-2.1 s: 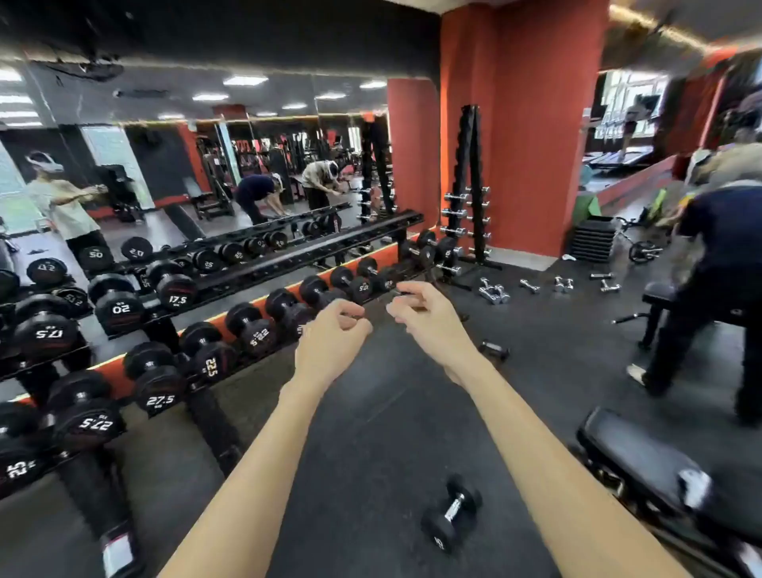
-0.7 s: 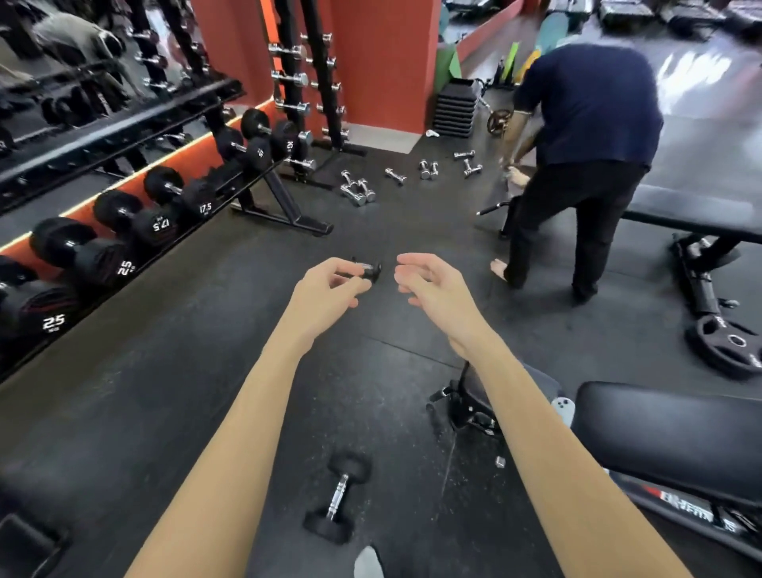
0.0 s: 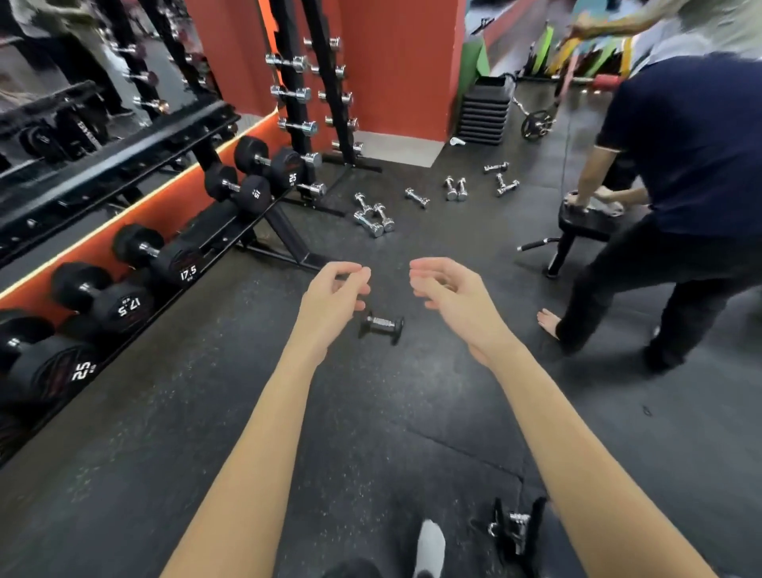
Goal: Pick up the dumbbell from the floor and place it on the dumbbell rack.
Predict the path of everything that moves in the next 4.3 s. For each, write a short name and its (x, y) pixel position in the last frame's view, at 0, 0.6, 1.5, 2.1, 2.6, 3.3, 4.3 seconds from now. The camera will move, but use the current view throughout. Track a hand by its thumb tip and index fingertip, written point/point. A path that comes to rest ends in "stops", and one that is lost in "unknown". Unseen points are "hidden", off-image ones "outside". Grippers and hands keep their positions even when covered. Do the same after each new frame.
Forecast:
small black dumbbell with chrome handle: (381, 325) (381, 325) (381, 325) (383, 322) (382, 332) (383, 281) outside
left hand: (367, 267)/(366, 267) (355, 181)/(355, 180) (384, 252)/(387, 251) (376, 304)/(373, 302) (369, 321)/(365, 317) (368, 273)/(366, 270) outside
right hand: (414, 279)/(409, 264) (379, 173)/(375, 165) (393, 247)/(394, 244) (390, 307)/(397, 310) (394, 323)/(396, 323) (395, 280)/(396, 273) outside

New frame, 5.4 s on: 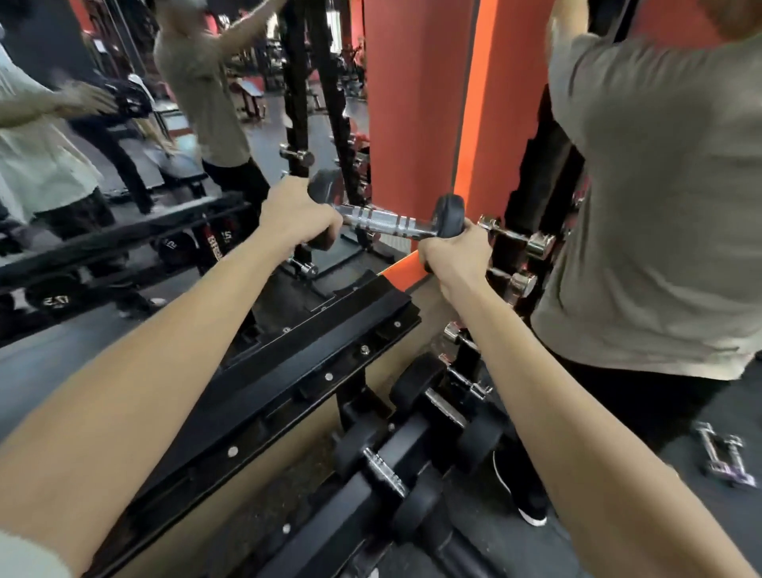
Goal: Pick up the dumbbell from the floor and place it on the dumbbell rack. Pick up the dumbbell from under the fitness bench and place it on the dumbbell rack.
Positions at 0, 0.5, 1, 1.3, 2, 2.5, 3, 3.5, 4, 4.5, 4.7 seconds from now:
small black dumbbell with chrome handle: (385, 222) (372, 263) (370, 290) stops
left hand: (339, 237)/(325, 220) (344, 259)/(340, 247) (346, 281)/(348, 272) (363, 278)/(362, 269) (538, 328)/(546, 315) outside unknown
right hand: (422, 252)/(430, 234) (386, 283)/(397, 284) (382, 311)/(390, 307) (394, 304)/(401, 308) (564, 348)/(581, 335) outside unknown

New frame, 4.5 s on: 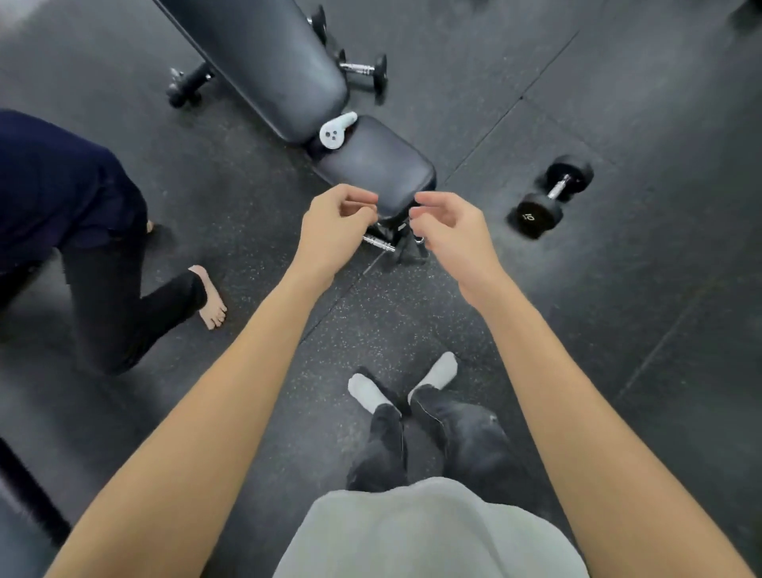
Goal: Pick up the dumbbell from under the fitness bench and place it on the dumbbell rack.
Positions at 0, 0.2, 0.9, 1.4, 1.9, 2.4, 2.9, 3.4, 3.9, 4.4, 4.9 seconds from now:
small black dumbbell with chrome handle: (379, 242) (379, 242) (379, 242) (378, 242) (370, 249) (411, 262) (757, 350) hidden hidden hidden hidden
left hand: (370, 219)/(379, 203) (363, 222)/(372, 210) (356, 244)/(363, 237) (363, 242)/(356, 235) (350, 253)/(347, 246) (377, 260)/(375, 252) (662, 289)/(681, 270) outside unknown
right hand: (419, 219)/(414, 197) (401, 223)/(396, 207) (372, 248)/(377, 243) (386, 249)/(401, 250) (390, 261)/(390, 255) (431, 289)/(436, 281) (742, 431)/outside unknown

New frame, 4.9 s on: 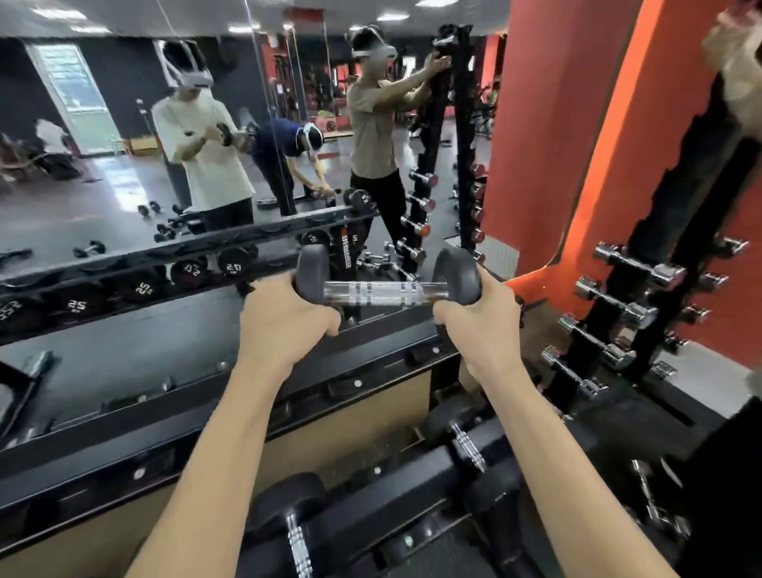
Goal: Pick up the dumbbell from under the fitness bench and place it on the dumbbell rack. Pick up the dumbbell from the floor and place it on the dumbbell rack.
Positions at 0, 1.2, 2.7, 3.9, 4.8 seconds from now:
small black dumbbell with chrome handle: (387, 293) (416, 279) (437, 300) hidden hidden
left hand: (332, 328)/(316, 315) (399, 287)/(405, 282) (601, 385)/(618, 379) unknown
right hand: (438, 314)/(444, 296) (434, 311)/(439, 322) (630, 413)/(642, 403) unknown

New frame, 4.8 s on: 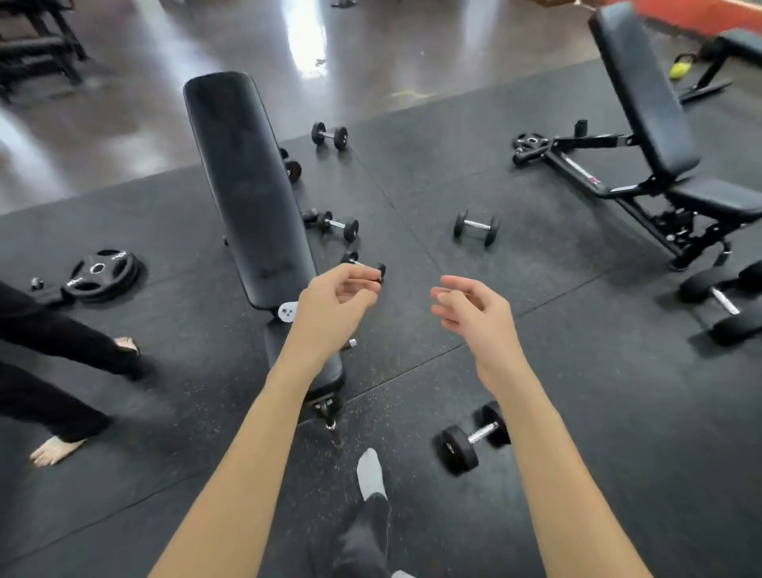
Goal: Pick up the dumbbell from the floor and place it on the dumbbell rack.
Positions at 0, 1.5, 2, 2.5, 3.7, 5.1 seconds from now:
small black dumbbell with chrome handle: (363, 266) (363, 266) (363, 266) (362, 263) (407, 181) outside
left hand: (369, 301)/(381, 281) (350, 171)/(354, 168) (354, 232)/(358, 229) (354, 257)/(351, 251) (390, 180)/(390, 174) outside
right hand: (442, 297)/(439, 285) (364, 167)/(363, 165) (366, 230)/(364, 229) (371, 266)/(382, 270) (417, 192)/(423, 185) outside

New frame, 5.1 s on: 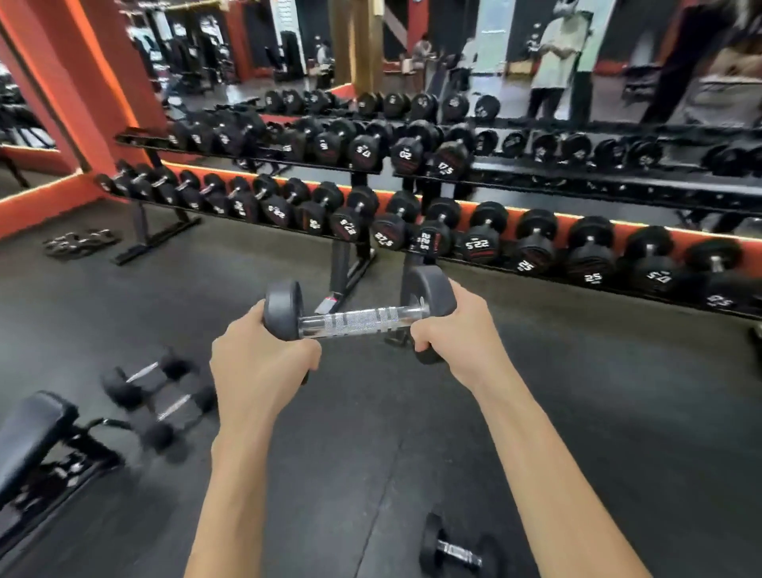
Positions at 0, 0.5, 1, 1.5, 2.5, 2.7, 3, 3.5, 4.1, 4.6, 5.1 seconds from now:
small black dumbbell with chrome handle: (361, 321) (613, 241) (708, 192) (740, 161) outside outside outside outside outside hidden hidden
left hand: (307, 357)/(291, 340) (568, 254)/(558, 240) (669, 202)/(660, 192) (705, 176)/(701, 170) outside outside outside outside outside outside outside
right hand: (420, 344)/(415, 311) (656, 275)/(660, 261) (739, 224)/(748, 212) (761, 194)/outside outside outside outside outside outside outside outside

